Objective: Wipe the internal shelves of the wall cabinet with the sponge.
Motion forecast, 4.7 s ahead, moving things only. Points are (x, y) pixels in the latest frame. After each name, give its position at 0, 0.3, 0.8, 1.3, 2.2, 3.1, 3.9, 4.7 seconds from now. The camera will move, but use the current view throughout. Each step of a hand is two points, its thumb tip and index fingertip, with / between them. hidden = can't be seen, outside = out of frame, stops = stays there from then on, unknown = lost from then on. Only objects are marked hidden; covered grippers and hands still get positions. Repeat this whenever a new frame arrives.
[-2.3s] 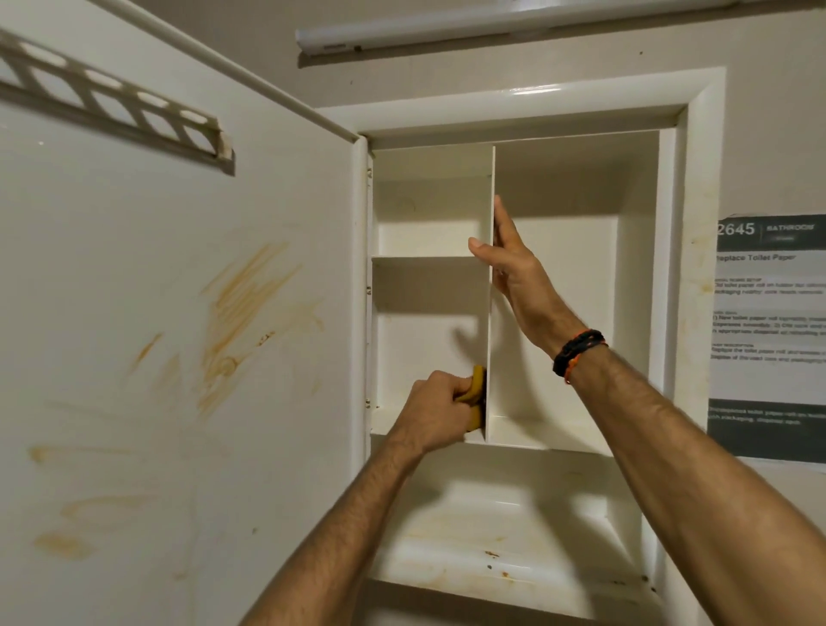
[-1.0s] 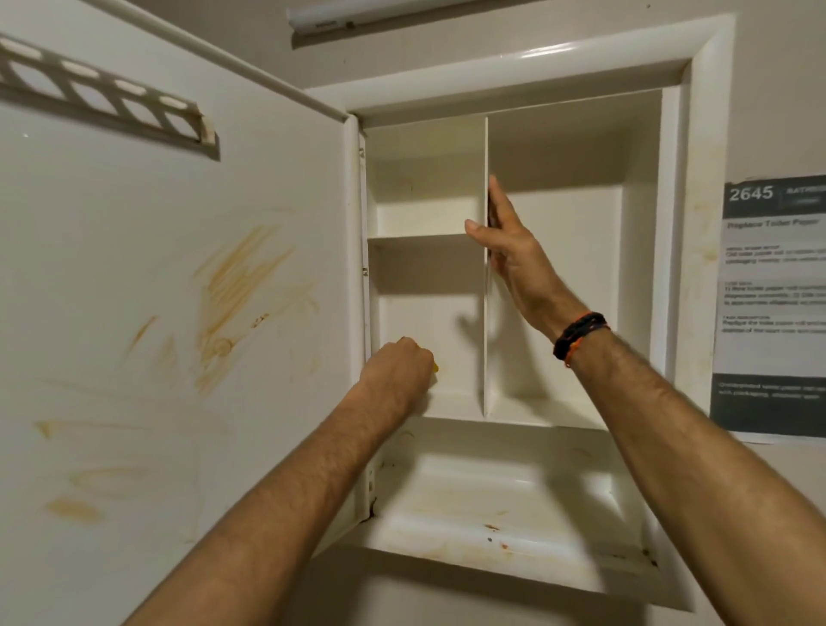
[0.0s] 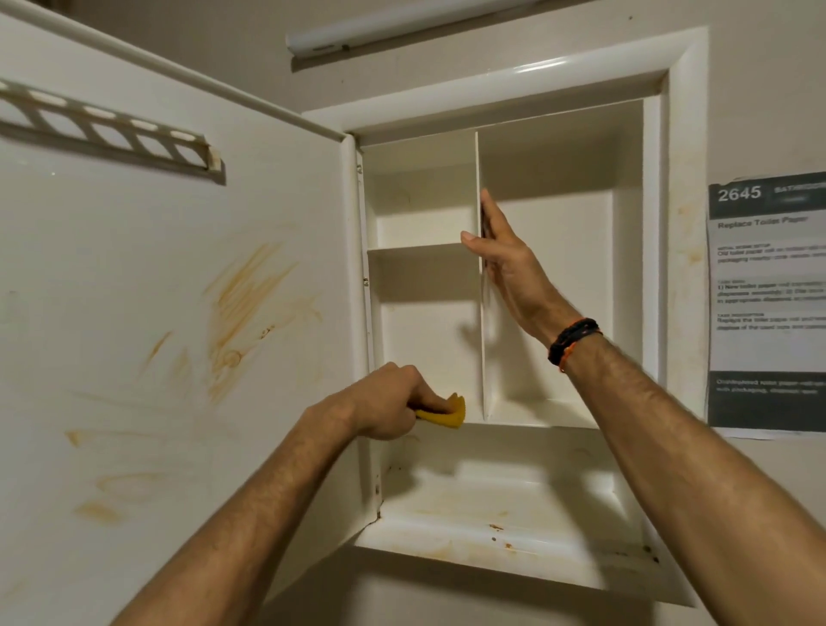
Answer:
yellow sponge cloth: (445, 413) (410, 367) (443, 408) (431, 408) (461, 336) (459, 171) (477, 298) (487, 364)
left hand: (400, 407)/(454, 404) (381, 361)/(415, 334) (417, 409)/(446, 402) (400, 400)/(434, 387) (457, 386)/(443, 284) (434, 312)/(427, 225) (418, 319)/(427, 229) (375, 318)/(380, 229)
right hand: (458, 242)/(477, 197) (456, 243)/(476, 196) (457, 246)/(479, 197) (474, 238)/(500, 195) (465, 325)/(445, 323) (483, 210)/(446, 149) (517, 332)/(457, 287) (527, 374)/(493, 315)

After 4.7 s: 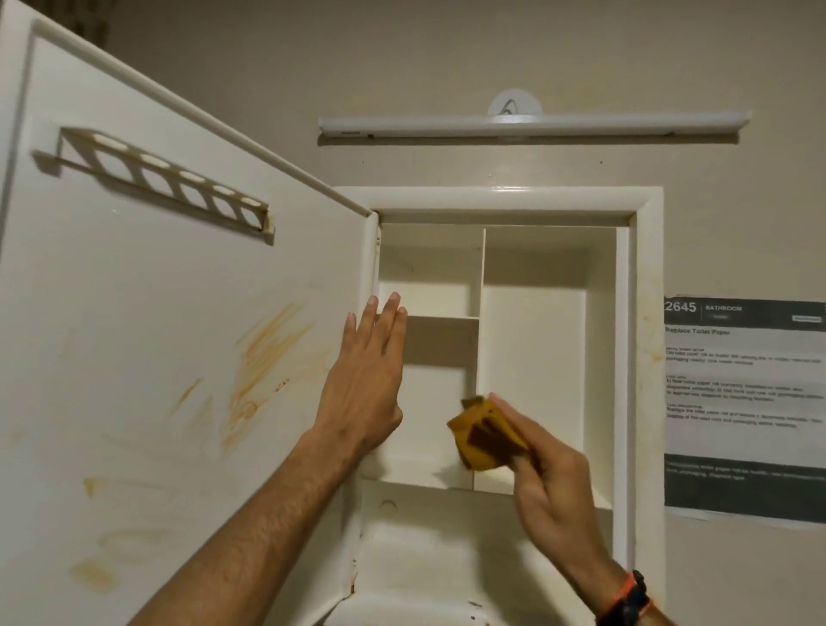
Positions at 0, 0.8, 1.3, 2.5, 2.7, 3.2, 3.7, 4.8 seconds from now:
yellow sponge cloth: (487, 434) (415, 306) (464, 324) (565, 493) (587, 540) (577, 569) (539, 588) (504, 580)
left hand: (377, 379)/(397, 298) (369, 392)/(374, 310) (378, 388)/(372, 314) (461, 502)/(460, 441) (453, 531)/(455, 476) (442, 528)/(452, 489) (433, 523)/(452, 483) (432, 481)/(446, 466)
right hand: (520, 447)/(496, 389) (394, 340)/(377, 298) (480, 364)/(451, 317) (562, 501)/(565, 493) (575, 540)/(583, 532) (574, 578)/(578, 571) (561, 609)/(557, 610) (530, 602)/(514, 590)

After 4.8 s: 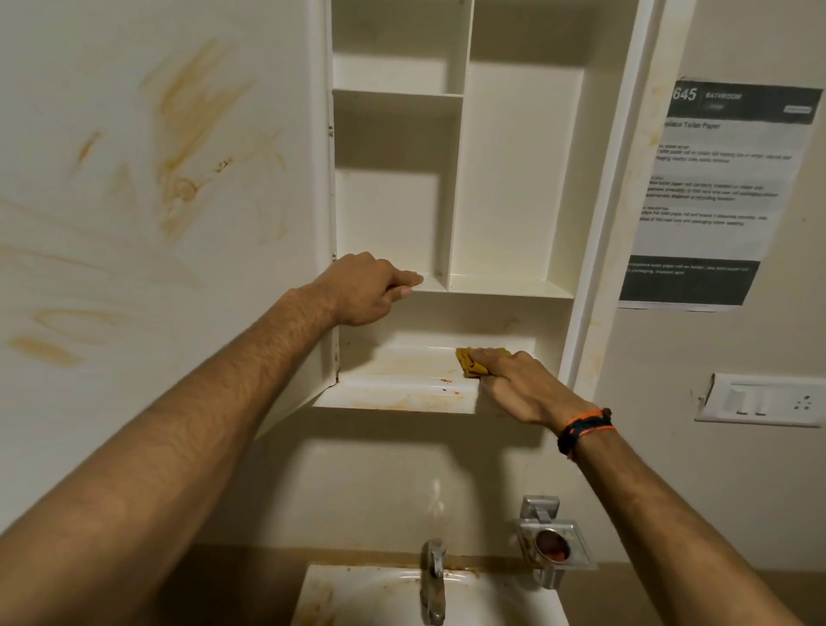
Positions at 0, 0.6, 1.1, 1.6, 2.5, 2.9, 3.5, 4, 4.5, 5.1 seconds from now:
yellow sponge cloth: (471, 363) (444, 359) (419, 355) (400, 358) (380, 369) (351, 352) (435, 364) (543, 334) (490, 312) (397, 304)
right hand: (493, 375)/(479, 370) (465, 376)/(455, 379) (440, 362)/(427, 368) (422, 365)/(407, 362) (392, 387)/(379, 381) (366, 360)/(374, 374) (453, 357)/(441, 348) (543, 340)/(529, 335) (487, 331)/(480, 324) (389, 328)/(382, 316)

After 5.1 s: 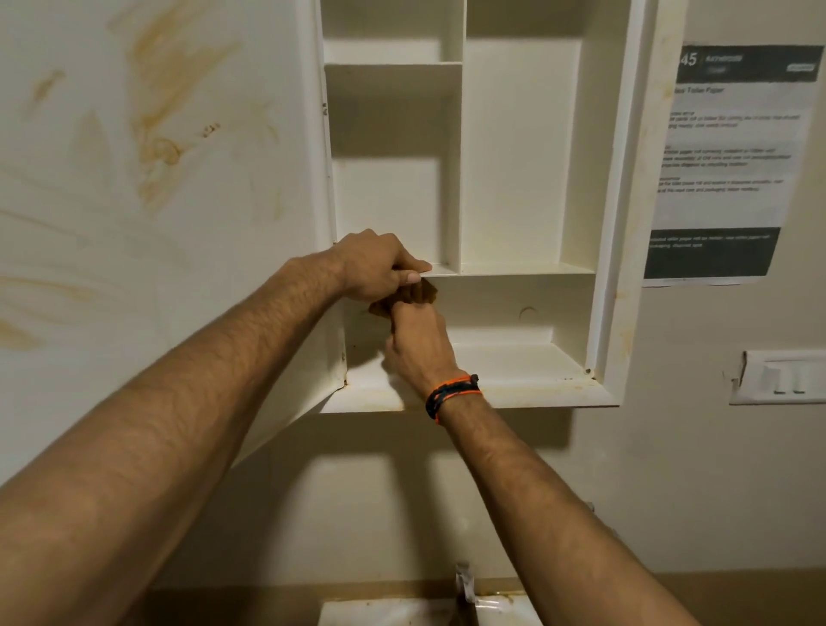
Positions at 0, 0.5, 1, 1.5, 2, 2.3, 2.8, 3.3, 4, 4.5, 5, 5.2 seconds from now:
yellow sponge cloth: (404, 297) (398, 326) (532, 312) (486, 297) (477, 318) (512, 315) (525, 351) (477, 387) (528, 384) (461, 385) (559, 382) (514, 382)
right hand: (397, 322)/(390, 311) (400, 344)/(401, 338) (518, 343)/(526, 324) (469, 341)/(480, 306) (470, 338)/(463, 318) (520, 337)/(504, 324) (568, 375)/(521, 345) (486, 420)/(468, 367) (544, 406)/(525, 392) (471, 393)/(460, 376) (570, 396)/(552, 391) (544, 387)/(529, 392)

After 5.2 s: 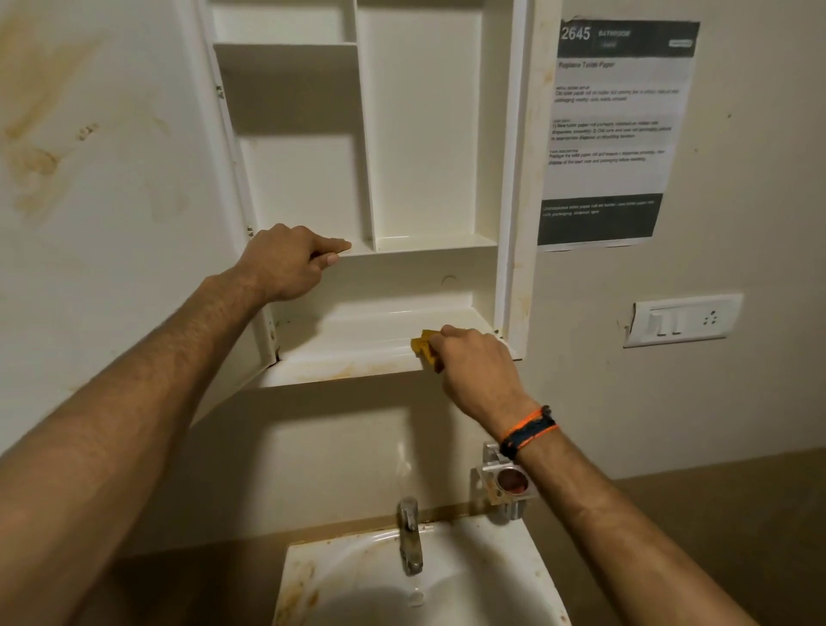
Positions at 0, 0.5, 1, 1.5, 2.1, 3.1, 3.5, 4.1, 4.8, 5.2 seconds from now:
yellow sponge cloth: (427, 347) (444, 348) (306, 364) (375, 358) (474, 345) (484, 356) (475, 360) (453, 365) (421, 354) (408, 377)
left hand: (333, 249)/(346, 236) (333, 250)/(346, 239) (334, 250)/(346, 238) (332, 247)/(345, 236) (335, 259)/(341, 237) (402, 424)/(364, 384) (392, 429)/(361, 385) (367, 429)/(340, 385) (364, 430)/(342, 381) (329, 436)/(306, 388)
right hand: (451, 350)/(441, 355) (450, 365)/(436, 348) (301, 387)/(297, 354) (394, 378)/(369, 347) (493, 358)/(462, 331) (513, 390)/(480, 348) (502, 394)/(471, 349) (479, 412)/(451, 352) (438, 389)/(418, 339) (422, 418)/(399, 367)

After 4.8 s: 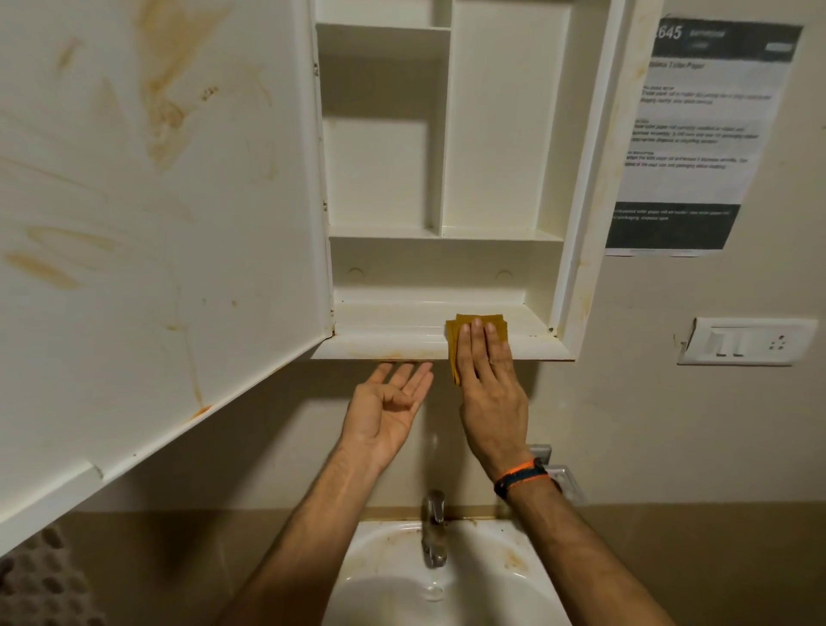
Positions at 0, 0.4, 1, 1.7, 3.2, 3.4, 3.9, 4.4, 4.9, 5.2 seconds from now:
yellow sponge cloth: (475, 343) (459, 364) (427, 350) (393, 350) (375, 341) (367, 361) (338, 373) (326, 358) (321, 369) (312, 358)
left hand: (413, 411)/(390, 363) (378, 413)/(355, 366) (369, 413)/(351, 363) (331, 417)/(321, 360) (305, 424)/(317, 370) (304, 426)/(318, 371) (296, 431)/(313, 371) (249, 377)/(308, 356) (243, 383)/(305, 358) (241, 385)/(301, 361)
right hand: (490, 379)/(472, 328) (470, 407)/(451, 354) (436, 387)/(422, 337) (401, 384)/(387, 338) (385, 365)/(378, 315) (380, 384)/(365, 343) (349, 392)/(343, 351) (327, 382)/(313, 353) (328, 391)/(314, 364) (314, 383)/(302, 362)

